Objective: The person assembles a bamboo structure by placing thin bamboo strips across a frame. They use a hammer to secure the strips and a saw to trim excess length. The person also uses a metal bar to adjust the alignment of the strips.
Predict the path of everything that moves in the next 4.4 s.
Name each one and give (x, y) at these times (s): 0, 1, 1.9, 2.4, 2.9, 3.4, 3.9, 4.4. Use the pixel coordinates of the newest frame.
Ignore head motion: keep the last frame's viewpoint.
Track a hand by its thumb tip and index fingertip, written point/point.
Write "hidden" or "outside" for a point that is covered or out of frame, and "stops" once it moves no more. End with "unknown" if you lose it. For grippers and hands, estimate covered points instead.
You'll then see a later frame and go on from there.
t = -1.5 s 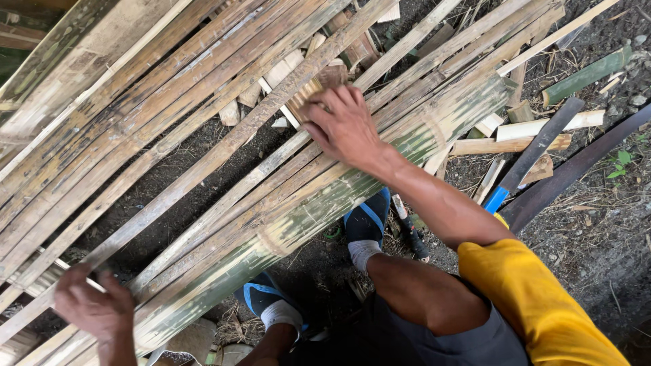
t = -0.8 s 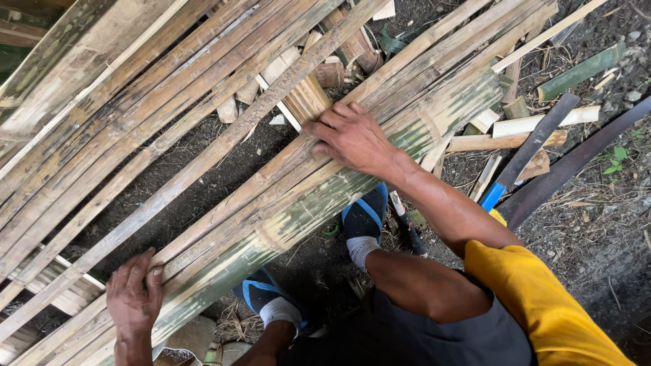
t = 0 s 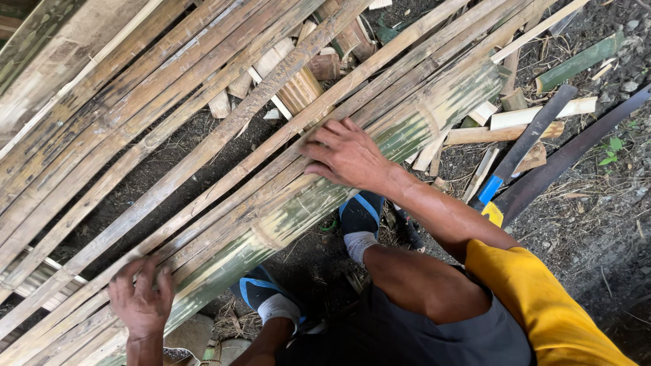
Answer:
long yellowish bamboo strip: (249, 211) (244, 215) (237, 221) (168, 151) (155, 156) (128, 161) (134, 153) (134, 153)
long weathered brown bamboo strip: (236, 198) (223, 193) stops
left hand: (163, 264)/(153, 256) (172, 264)/(157, 253) (179, 275)/(165, 258) (83, 248)/(70, 236) (74, 246)/(68, 243) (64, 253)/(54, 245) (123, 258)/(116, 254) (182, 280)/(168, 268)
right hand: (307, 175)/(304, 150) (299, 188)/(301, 164) (301, 195)/(321, 178) (272, 93)/(261, 68) (248, 92)/(242, 77) (246, 98)/(246, 83) (301, 190)/(296, 169) (305, 197)/(309, 171)

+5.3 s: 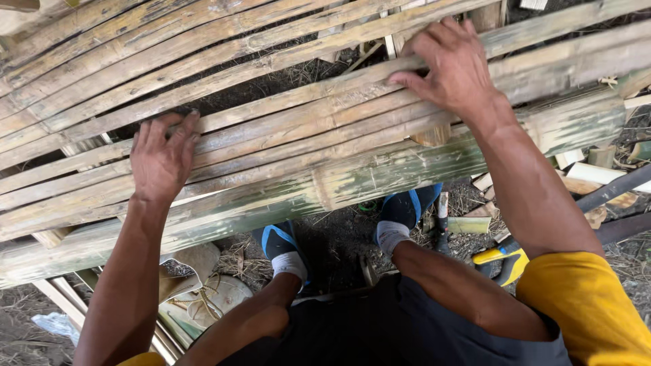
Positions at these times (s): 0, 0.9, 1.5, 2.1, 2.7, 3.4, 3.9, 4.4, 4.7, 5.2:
long speckled grey-brown bamboo strip: (285, 104) (305, 113) (288, 119) (271, 125) stops
long tan bamboo strip: (290, 124) (290, 124) (285, 159) (261, 110) (259, 109) (268, 105) (268, 105) (268, 105) (268, 105) hidden
long green-tinged bamboo strip: (290, 97) (321, 84) (321, 84) (321, 84) (321, 84) (321, 84) (321, 84) (321, 84) hidden hidden
long weathered brown bamboo strip: (295, 144) (295, 144) (295, 144) (295, 144) (295, 144) (294, 167) (276, 117) (270, 117) (265, 116) (265, 116)
long slender pale bamboo strip: hidden hidden hidden (349, 169) (349, 169) (349, 169) (349, 169) (349, 169) (349, 169) (309, 164)
left hand: (195, 137)/(195, 117) (189, 149)/(203, 135) (180, 193)/(171, 175) (138, 157)/(141, 146) (133, 150)/(134, 149) (219, 193)/(211, 176) (193, 154)/(187, 140) (184, 153)/(185, 145) (217, 182)/(204, 163) (198, 192)/(191, 174)
right hand: (394, 82)/(411, 58) (367, 127)/(380, 106) (380, 136)/(392, 110) (350, 91)/(357, 67) (345, 88)/(356, 71) (345, 156)/(356, 141) (345, 109)/(354, 85) (345, 101)/(348, 82) (335, 131)/(342, 114) (356, 144)/(349, 129)

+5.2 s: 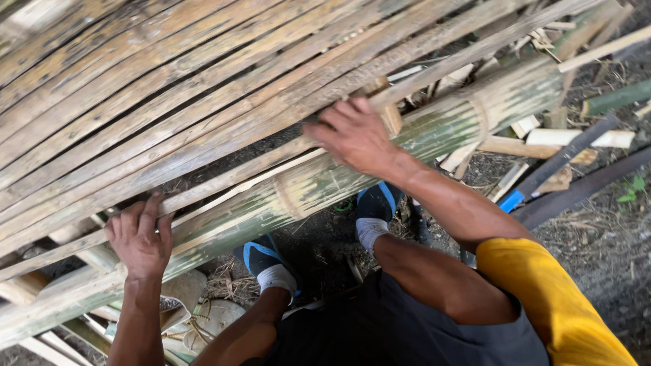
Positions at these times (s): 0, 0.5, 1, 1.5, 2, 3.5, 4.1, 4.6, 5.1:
long weathered brown bamboo strip: (224, 137) (224, 137) (224, 137) (224, 137) (237, 143) (220, 128) (215, 125) hidden hidden
long slender pale bamboo strip: (242, 171) (191, 174) (221, 164) (175, 178) (185, 198) (200, 197) (199, 179) (189, 177) (140, 259)
left hand: (169, 213)/(158, 196) (167, 200)/(151, 183) (159, 203)/(146, 192) (151, 214)/(132, 194) (147, 196)/(146, 182) (149, 193)/(107, 172) (140, 174)/(100, 156) (145, 178)/(107, 157) (156, 185)/(107, 169)
right hand: (319, 142)/(309, 128) (327, 121)/(318, 93) (320, 130)/(332, 101) (328, 155)/(331, 109) (338, 126)/(339, 99) (305, 130)/(306, 69) (298, 108)/(293, 56) unknown

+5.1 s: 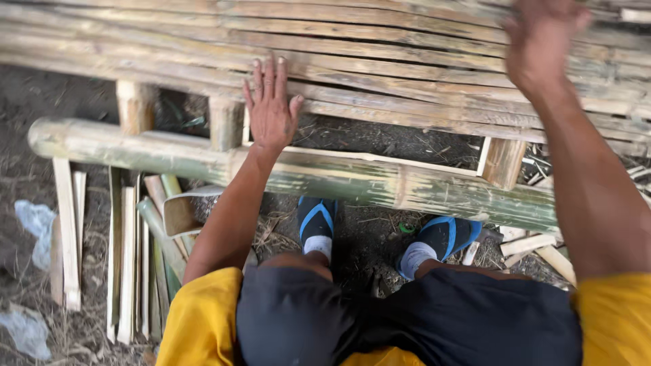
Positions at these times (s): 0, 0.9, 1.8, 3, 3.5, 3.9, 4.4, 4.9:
narrow grey bamboo strip: hidden (401, 123) (440, 149) (521, 165) (498, 161) (494, 160) (504, 161) (531, 195)
left hand: (300, 96)/(279, 60) (320, 137)/(311, 112) (418, 154)/(422, 144) (496, 174)/(498, 153) (486, 170)/(491, 151) (494, 171)/(487, 154) (498, 174)/(488, 154) (580, 219)/(560, 197)
right hand: (519, 30)/(519, 26) (641, 163)/(632, 163) (599, 165)/(590, 167) (535, 169)/(565, 154) (559, 286)/(570, 296) (475, 303)/(483, 307) (488, 314)/(502, 317) (559, 343)/(576, 353)

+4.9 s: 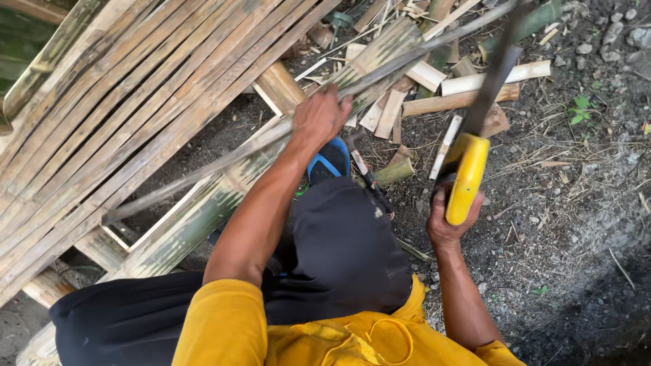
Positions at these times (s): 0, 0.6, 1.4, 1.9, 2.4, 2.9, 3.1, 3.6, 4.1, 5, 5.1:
hand saw with yellow handle: (486, 97) (396, 104) (395, 93) (389, 78) (393, 100) (387, 61) (390, 95) (391, 95) (390, 81) (384, 125) (428, 132)
narrow grey bamboo strip: (305, 116) (323, 92) (319, 99) (325, 101) (322, 90) (325, 94) (323, 93) (321, 94) (326, 89) (239, 130) (216, 168)
left hand: (348, 97)/(332, 94) (359, 72)/(342, 100) (364, 75)/(346, 98) (348, 99)/(336, 95) (350, 86)/(336, 83) (356, 92)/(333, 92) (359, 90)/(332, 89) (355, 87)/(331, 86) (359, 88)/(335, 89) (324, 134)/(318, 127) (333, 111)/(323, 105)
right hand: (442, 192)/(459, 188) (403, 209)/(411, 203) (402, 184)/(406, 177) (396, 177)/(399, 171) (401, 215)/(405, 204) (391, 160)/(395, 152) (396, 191)/(400, 183) (398, 192)/(402, 183) (393, 180)/(396, 173) (395, 215)/(402, 210) (426, 221)/(430, 216)

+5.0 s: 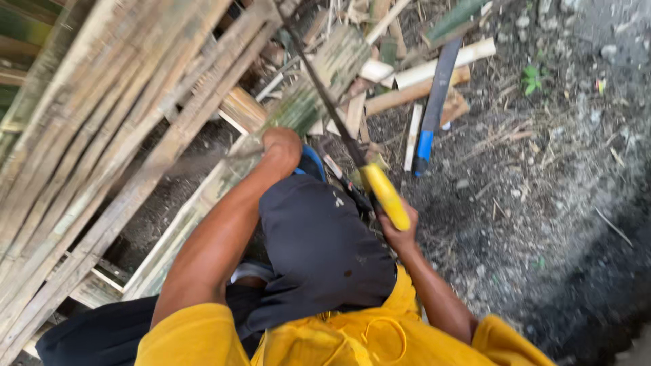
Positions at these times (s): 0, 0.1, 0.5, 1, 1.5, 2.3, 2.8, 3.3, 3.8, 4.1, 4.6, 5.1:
hand saw with yellow handle: (341, 127) (383, 124) (512, 117) (495, 120) stops
claw hammer with black grip: (341, 178) (341, 178) (341, 178) (341, 178) (341, 178) (341, 178) (341, 178) (335, 169) (336, 162) (378, 118) (409, 59) (354, 77)
narrow grey bamboo strip: (209, 163) (192, 205) (185, 194) (192, 180) (193, 176) (190, 183) stops
tan bamboo strip offcut: hidden (450, 62) (450, 62) (450, 62) (432, 67) (485, 82) stops
short pale bamboo piece: (412, 137) (412, 137) (412, 137) (412, 137) (412, 137) (403, 115) (299, 93) (257, 98) (250, 103) (245, 100) (252, 90) (261, 89)
left hand: (291, 146)/(285, 141) (292, 124)/(283, 120) (255, 130)/(240, 102) (244, 135)/(233, 119) (233, 139)/(218, 125) (316, 139)/(321, 129) (314, 119)/(308, 102) (288, 126)/(278, 110) (292, 123)/(282, 107) (295, 118)/(288, 101) stops
right hand: (378, 210)/(384, 203) (408, 209)/(411, 203) (465, 183)/(477, 182) (393, 118)/(401, 124) (388, 95)/(390, 100) (399, 133)/(402, 131) (336, 120)/(340, 108) (352, 192)/(352, 170) (353, 186)/(358, 168) (380, 152)/(391, 132) (404, 107)/(414, 80) (365, 111)/(368, 99)

